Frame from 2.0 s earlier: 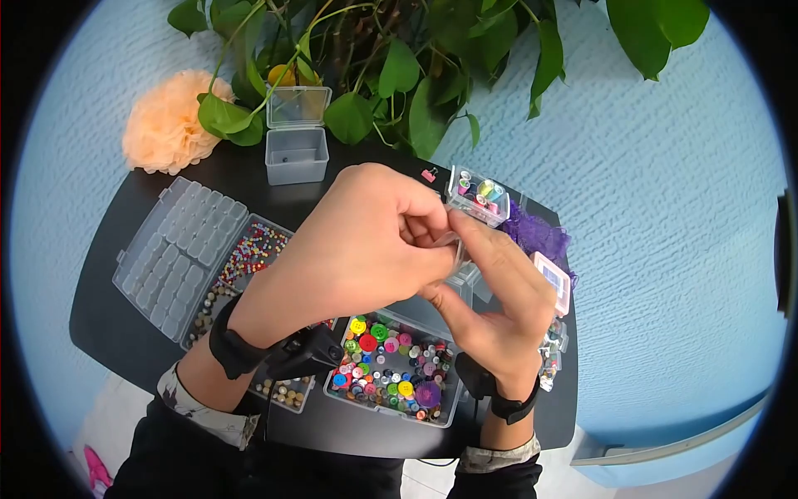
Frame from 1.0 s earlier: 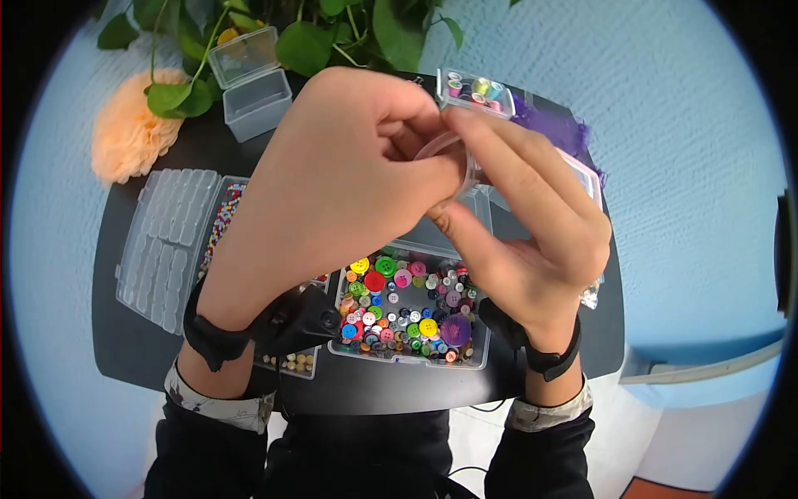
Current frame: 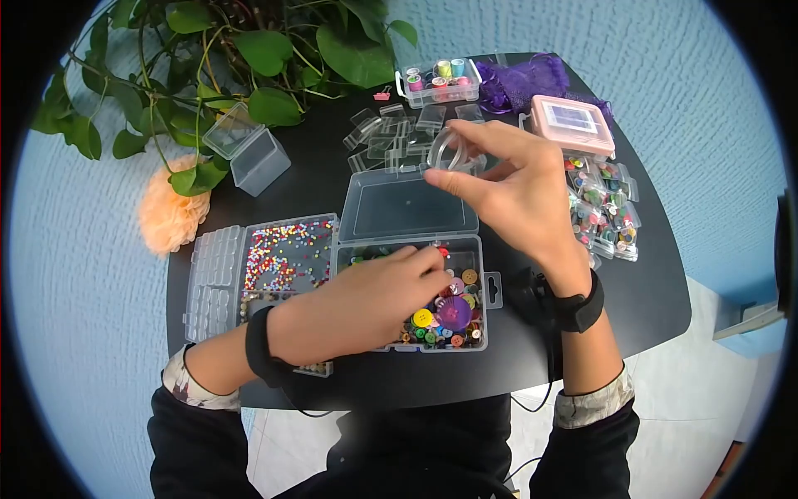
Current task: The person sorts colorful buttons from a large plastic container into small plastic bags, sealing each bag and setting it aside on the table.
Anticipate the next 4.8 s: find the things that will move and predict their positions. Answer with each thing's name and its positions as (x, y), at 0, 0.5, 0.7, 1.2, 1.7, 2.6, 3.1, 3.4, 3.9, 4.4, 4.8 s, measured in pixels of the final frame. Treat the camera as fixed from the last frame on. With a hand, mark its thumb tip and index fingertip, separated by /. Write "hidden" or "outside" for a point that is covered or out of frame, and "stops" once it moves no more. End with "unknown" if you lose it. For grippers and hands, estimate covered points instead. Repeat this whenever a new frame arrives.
small clear zip bag: (455, 152) (438, 168) (438, 168) (424, 223) (405, 237) (397, 237) (406, 220) (406, 224) (399, 239) (397, 236) (392, 245)
green button: hidden hidden hidden (372, 286) (366, 214) (401, 243) (410, 225) (409, 229) (403, 242) (408, 236) hidden
left hand: (399, 309)/(445, 279) (406, 320)/(443, 281) (407, 321)/(428, 299) (375, 309)/(378, 297) (376, 236)/(382, 225) (358, 247)/(359, 235) (398, 332)/(417, 307) (388, 323)/(393, 318) (369, 243)/(373, 224) (357, 241)/(364, 229) (367, 225)/(374, 211)
right hand: (437, 180)/(448, 126) (421, 192)/(431, 138) (422, 195)/(429, 139) (413, 255)/(412, 201) (394, 273)/(394, 226) (388, 275)/(392, 220) (392, 254)/(399, 203) (394, 259)/(398, 208) (390, 271)/(394, 224) (389, 270)/(393, 222) (384, 282)/(386, 227)

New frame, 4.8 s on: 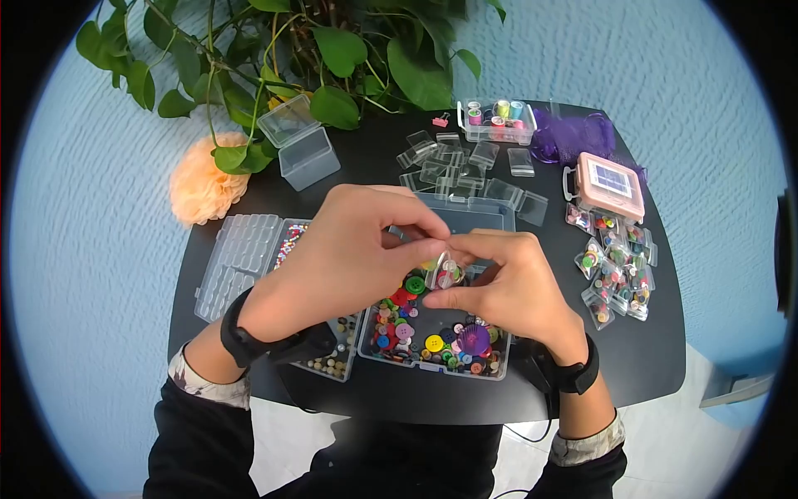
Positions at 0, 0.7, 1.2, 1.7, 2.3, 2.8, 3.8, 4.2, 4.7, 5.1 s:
small clear zip bag: (445, 271) (523, 203) (541, 194) (522, 203) (485, 228) (471, 235) (403, 168) (386, 150) (379, 155) (377, 157)
green button: hidden hidden hidden hidden hidden hidden (408, 170) (401, 172) (392, 176) (383, 179)
left hand: (431, 249)/(438, 237) (432, 225)/(445, 221) (482, 217)/(487, 215) (479, 225)/(476, 216) (465, 224)/(466, 211) (448, 233)/(456, 221) (380, 167)/(391, 158) (357, 175)/(369, 148) (357, 189)/(367, 156) (352, 193)/(360, 156)
right hand: (431, 303)/(442, 253) (500, 225)/(523, 188) (520, 208)/(541, 179) (502, 224)/(523, 188) (462, 253)/(476, 203) (451, 256)/(465, 208) (398, 192)/(397, 135) (396, 173)/(396, 119) (393, 168)/(389, 127) (396, 161)/(390, 134)

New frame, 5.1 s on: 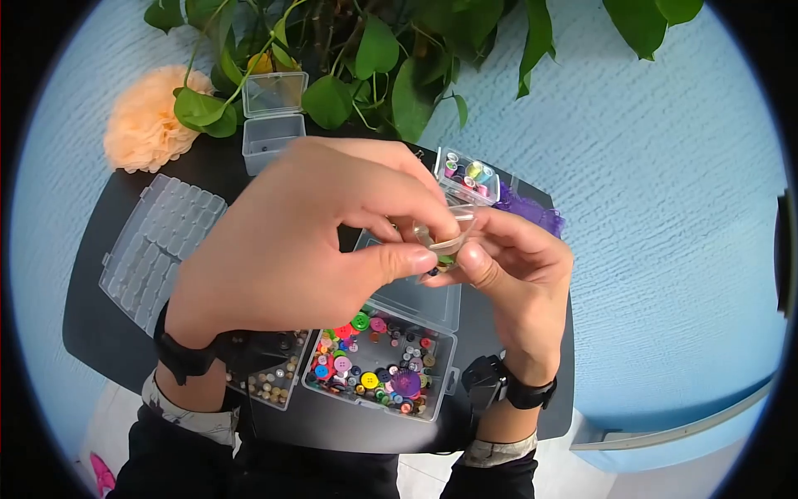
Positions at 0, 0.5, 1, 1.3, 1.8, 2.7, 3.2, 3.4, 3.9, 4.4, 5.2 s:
small clear zip bag: (446, 235) (454, 240) (457, 237) (449, 245) (447, 244) (457, 241) (453, 247) (439, 261) (435, 254) (474, 231) (451, 254)
green button: (446, 259) (450, 260) hidden hidden hidden (459, 245) (449, 251) (435, 265) (435, 258) (474, 240) (449, 261)
red button: hidden hidden hidden hidden hidden (469, 217) (471, 224) (453, 230) (412, 243) hidden hidden
left hand: (412, 262)/(443, 233) (422, 269)/(452, 242) (434, 261)/(453, 235) (426, 261)/(448, 235) (438, 257)/(450, 229) (441, 255)/(448, 231) (433, 238)/(464, 209) (421, 245)/(456, 228) (388, 245)/(416, 237) (365, 275)/(377, 260) (429, 274)/(459, 245)
right hand: (461, 246)/(452, 207) (463, 248)/(460, 214) (471, 243)/(462, 212) (466, 244)/(458, 211) (466, 242)/(459, 210) (473, 232)/(462, 206) (476, 232)/(465, 206) (460, 244)/(448, 221) (455, 240)/(443, 220) (495, 225)/(481, 203) (473, 240)/(455, 213)

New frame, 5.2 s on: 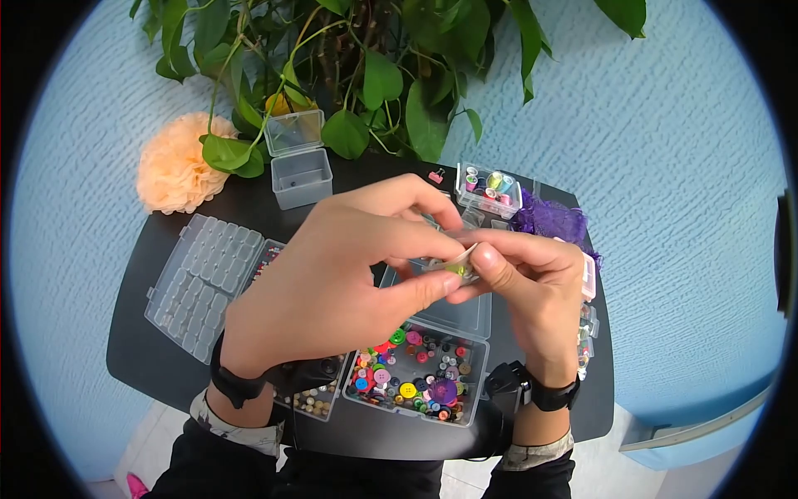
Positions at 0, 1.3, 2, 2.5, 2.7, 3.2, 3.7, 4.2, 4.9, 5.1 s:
small clear zip bag: (459, 263) (472, 248) (460, 257) (480, 246) (479, 242) (480, 239) (476, 236) (480, 233) (484, 238) (479, 240)
green button: (458, 269) (473, 259) (460, 267) (478, 259) (474, 254) (478, 248) hidden hidden (479, 249) (473, 252)
left hand: (440, 283)/(463, 254) (429, 272)/(449, 246) (442, 285)/(461, 256) (445, 265)/(453, 243) (444, 244)/(449, 224) (442, 247)/(444, 225) (435, 253)/(440, 231) (453, 250)/(453, 225) (445, 252)/(460, 223) (447, 254)/(458, 227)
right hand: (477, 248)/(460, 227) (494, 236)/(471, 219) (481, 243)/(463, 223) (498, 238)/(478, 216) (499, 237)/(483, 215) (502, 235)/(484, 214) (492, 252)/(482, 225) (495, 252)/(491, 221) (503, 241)/(491, 215) (497, 240)/(486, 217)

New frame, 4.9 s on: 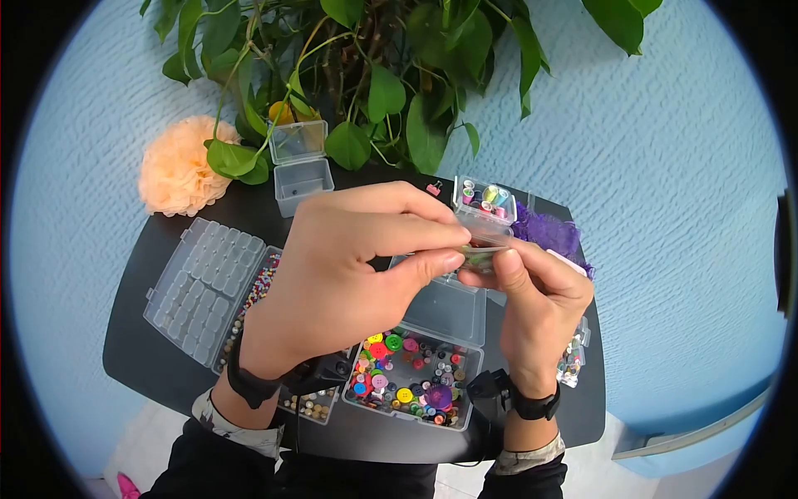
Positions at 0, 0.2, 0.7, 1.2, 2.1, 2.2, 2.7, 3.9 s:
small clear zip bag: (483, 251) (477, 252) (475, 256) (476, 255) (461, 258) (459, 260) (445, 274) (452, 262)
green button: (478, 261) (472, 263) (474, 270) (479, 267) (461, 272) (458, 272) (442, 282) (452, 267)
left hand: (447, 263)/(461, 236) (449, 265)/(459, 240) (440, 269)/(464, 256) (434, 262)/(463, 251) (449, 260)/(439, 234) (453, 259)/(436, 206) (448, 267)/(444, 200) (442, 257)/(433, 191)
right hand: (499, 253)/(489, 229) (494, 252)/(484, 231) (492, 254)/(484, 235) (499, 245)/(485, 232) (472, 262)/(472, 247) (471, 265)/(471, 251) (459, 274)/(463, 259) (474, 264)/(475, 249)

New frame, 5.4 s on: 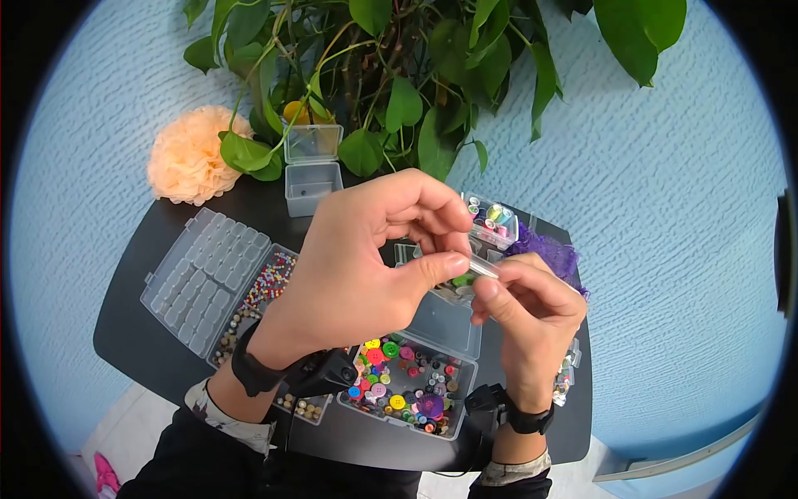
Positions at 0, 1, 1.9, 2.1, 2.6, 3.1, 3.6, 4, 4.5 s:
small clear zip bag: (464, 277) (468, 272) (463, 289) (460, 296) (462, 306) (468, 292) (463, 304) (478, 301) (503, 284)
green button: (463, 279) (465, 277) hidden hidden (460, 308) (459, 310) (458, 313) (473, 305) (497, 294)
left hand: (461, 268)/(460, 225) (470, 260)/(474, 216) (458, 279)/(460, 256) (457, 285)/(464, 259) (458, 292)/(465, 268) (460, 290)/(476, 269) (458, 299)/(466, 285) (464, 298)/(470, 276) (467, 286)/(478, 260)
right hand: (477, 287)/(484, 268) (471, 286)/(479, 269) (466, 292)/(479, 273) (465, 297)/(478, 279) (471, 304)/(478, 287) (477, 302)/(484, 282) (474, 309)/(480, 290) (487, 303)/(495, 283) (514, 296)/(521, 273)

